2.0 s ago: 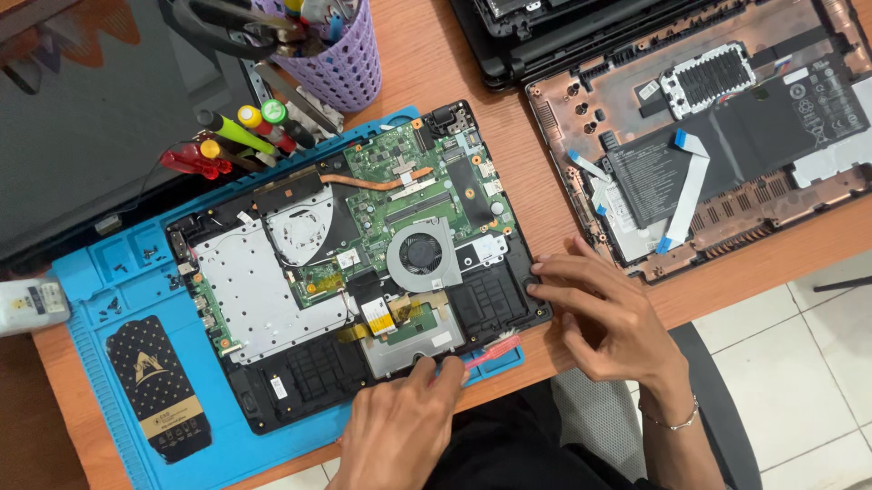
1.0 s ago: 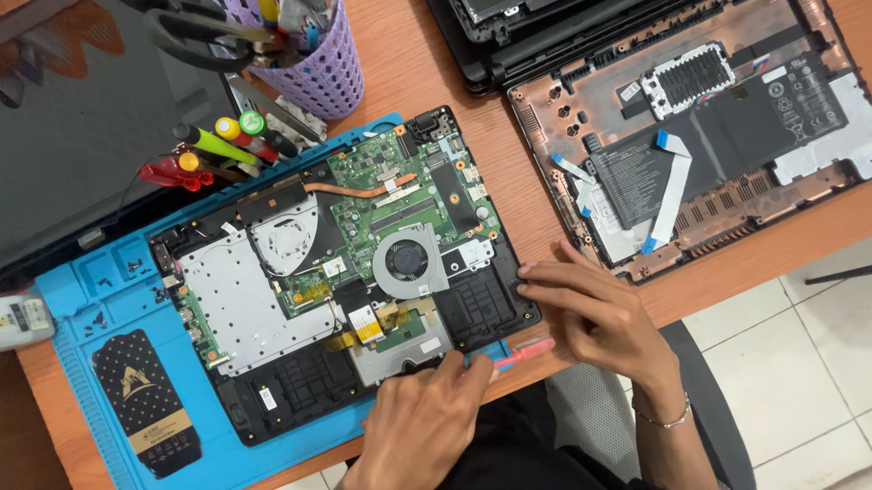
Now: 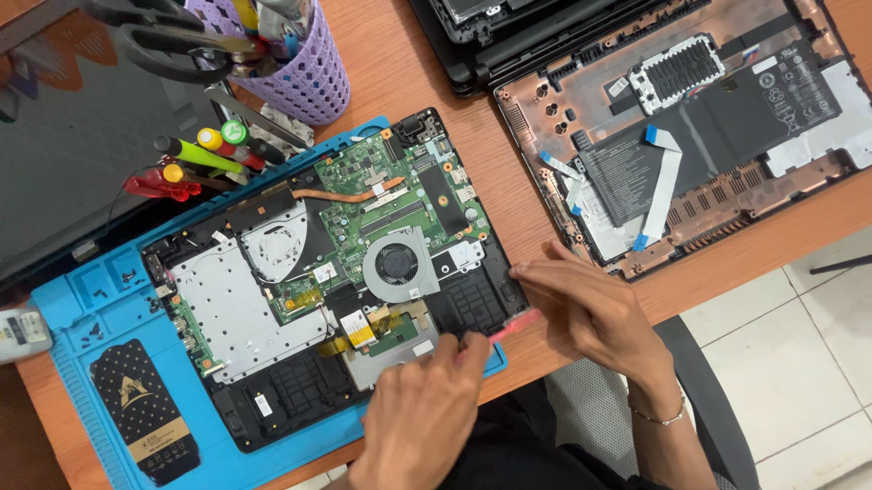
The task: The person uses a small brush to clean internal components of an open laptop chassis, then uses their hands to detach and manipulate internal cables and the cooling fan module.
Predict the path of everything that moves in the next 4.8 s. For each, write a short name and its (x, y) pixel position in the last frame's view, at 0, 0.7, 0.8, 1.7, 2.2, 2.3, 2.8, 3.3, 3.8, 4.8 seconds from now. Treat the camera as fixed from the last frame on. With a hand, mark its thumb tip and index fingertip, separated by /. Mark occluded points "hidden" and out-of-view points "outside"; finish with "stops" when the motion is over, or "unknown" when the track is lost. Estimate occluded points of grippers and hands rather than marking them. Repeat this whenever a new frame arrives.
pink toothbrush: (504, 331) (503, 335) (508, 342) (507, 339) (508, 347) (513, 359) (499, 346) (498, 345) (449, 374) (477, 355)
left hand: (455, 374)/(463, 347) (466, 383)/(467, 347) (473, 378)/(472, 353) (466, 384)/(470, 351) (470, 384)/(471, 358) (469, 396)/(474, 363) (453, 389)/(459, 359) (450, 395)/(460, 358) (423, 400)/(412, 393) (452, 383)/(441, 367)

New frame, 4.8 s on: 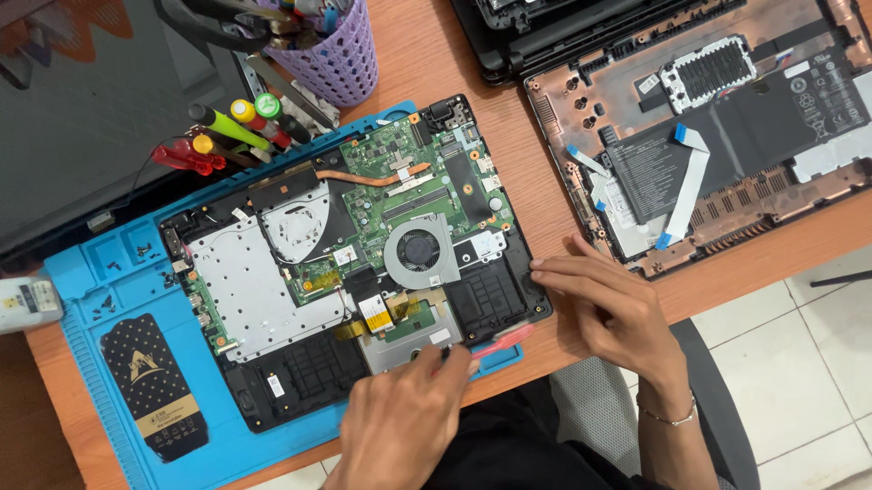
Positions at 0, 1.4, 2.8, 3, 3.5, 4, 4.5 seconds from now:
pink toothbrush: (493, 347) (444, 309) (447, 356) (454, 334) (471, 361) (477, 362) (453, 362)
left hand: (468, 373)/(456, 358) (412, 341)/(405, 333) (422, 377)/(401, 381) (430, 358)/(414, 358) (428, 388)/(425, 384) (431, 384)/(435, 372) (407, 394)/(411, 385)

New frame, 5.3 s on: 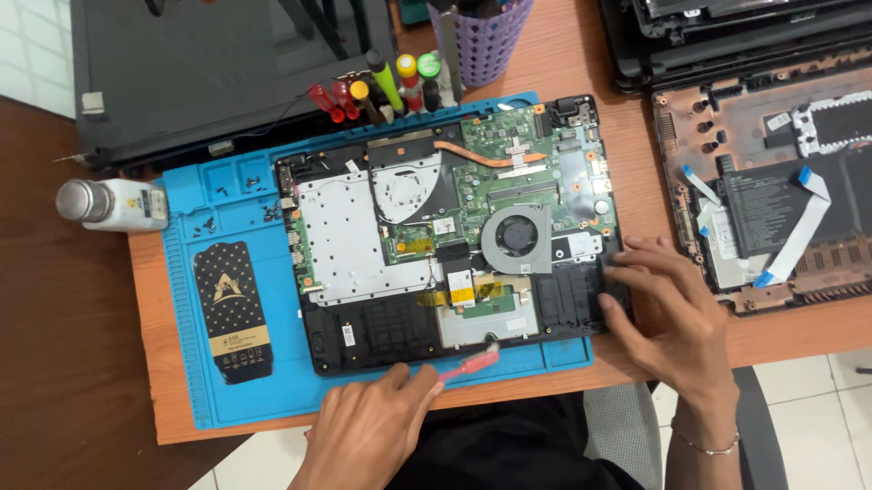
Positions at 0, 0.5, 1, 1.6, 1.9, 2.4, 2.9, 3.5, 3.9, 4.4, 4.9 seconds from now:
pink toothbrush: (461, 370) (436, 350) (428, 378) (422, 371) (428, 350) (406, 354) (382, 365) (386, 339) (388, 349) (379, 330) (349, 344)
left hand: (431, 391)/(423, 380) (413, 374)/(402, 369) (401, 394)/(388, 398) (397, 386)/(379, 394) (403, 366)/(389, 370) (379, 374)/(368, 374) (353, 381)/(343, 393) (361, 359)/(350, 364) (364, 363)/(357, 368) (355, 351)/(343, 357) (323, 366)/(312, 376)
right hand: (606, 297)/(613, 271) (532, 332)/(530, 313) (533, 331)/(533, 315) (533, 330)/(533, 313) (533, 330)/(535, 313) (532, 327)/(530, 309) stops

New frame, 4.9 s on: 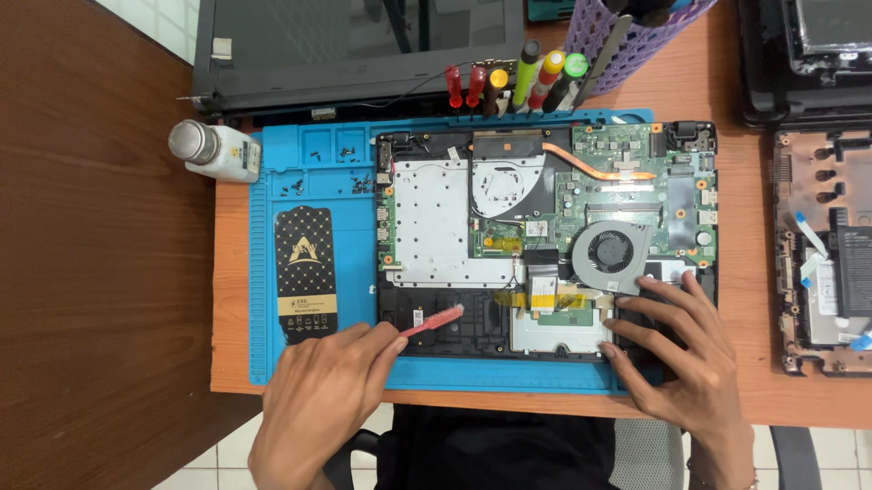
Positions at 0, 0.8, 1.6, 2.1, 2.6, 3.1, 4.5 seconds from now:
pink toothbrush: (424, 325) (410, 312) (426, 308) (399, 289) (393, 306) (395, 355) (401, 372)
left hand: (398, 341)/(382, 348) (387, 331)/(369, 338) (403, 323)/(385, 327) (374, 307)/(360, 322) (370, 321)/(350, 338) (378, 363)/(363, 379) (354, 398)/(360, 390)

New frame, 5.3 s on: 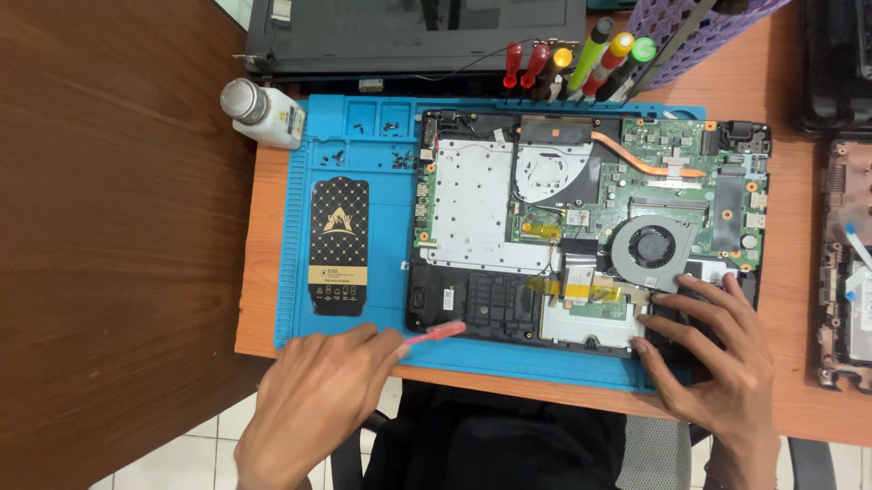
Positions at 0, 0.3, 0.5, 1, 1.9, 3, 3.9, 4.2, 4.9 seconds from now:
pink toothbrush: (425, 338) (446, 345) (454, 350) (406, 366) (412, 340) (462, 347) (463, 336) (463, 325) (444, 290)
left hand: (378, 349)/(380, 356) (416, 358)/(412, 350) (428, 364)/(412, 363) (395, 379)/(390, 375) (380, 356)/(365, 371) (440, 356)/(422, 361) (438, 348)/(414, 358) (434, 334)/(417, 343) (420, 304)/(401, 309)

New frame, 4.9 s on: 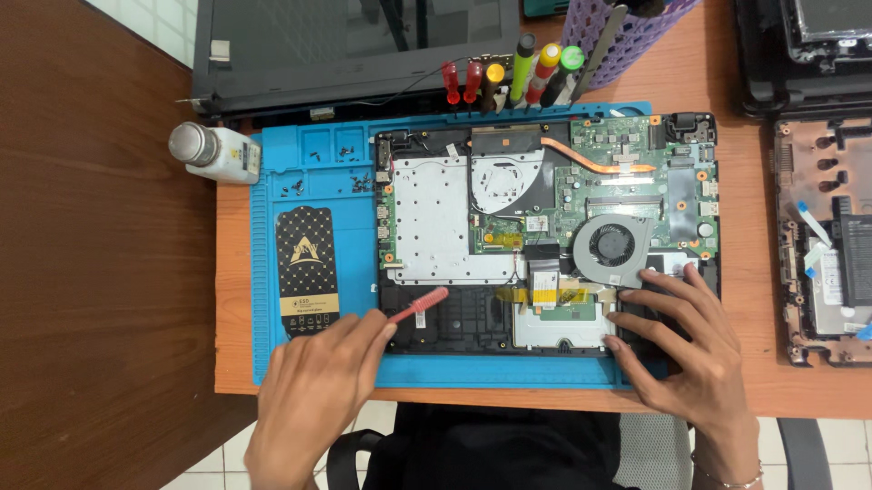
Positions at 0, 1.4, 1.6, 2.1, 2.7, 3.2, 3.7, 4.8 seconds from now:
pink toothbrush: (410, 310) (416, 353) (415, 330) (428, 352) (417, 332) (438, 370) (452, 372) (470, 377)
left hand: (387, 329)/(370, 336) (396, 358)/(384, 372) (387, 345)/(377, 353) (390, 363)/(395, 364) (393, 349)/(381, 354) (411, 378)/(395, 393) (422, 377)/(407, 388) (440, 383)/(428, 388)

